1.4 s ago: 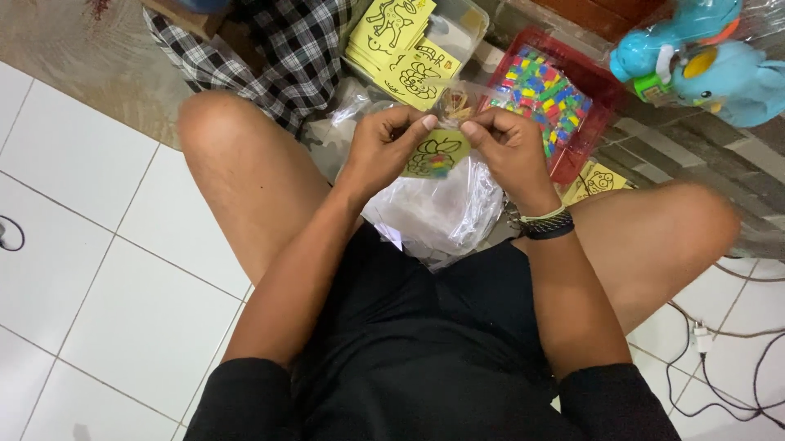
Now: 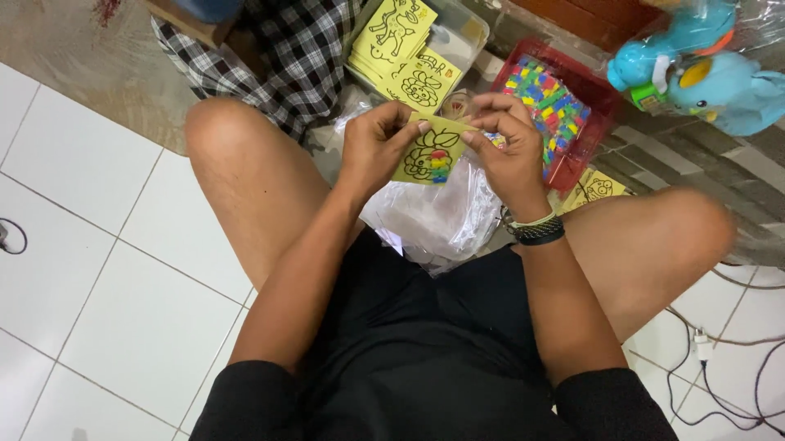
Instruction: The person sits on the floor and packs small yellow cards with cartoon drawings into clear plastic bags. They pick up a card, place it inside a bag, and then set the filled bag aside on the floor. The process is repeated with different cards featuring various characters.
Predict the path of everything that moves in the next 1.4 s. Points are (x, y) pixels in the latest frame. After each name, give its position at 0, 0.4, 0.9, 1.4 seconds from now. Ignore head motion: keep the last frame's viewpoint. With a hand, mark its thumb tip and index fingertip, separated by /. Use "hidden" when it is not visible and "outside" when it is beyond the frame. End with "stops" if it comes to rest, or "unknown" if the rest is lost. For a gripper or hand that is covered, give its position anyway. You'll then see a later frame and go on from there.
yellow cartoon card in clear bag with colorful pieces: (432, 149) (442, 155) (441, 141) (474, 120)
right hand: (460, 133)/(466, 125) (477, 122)/(479, 122) (472, 124)/(477, 127) (509, 122)/(515, 112)

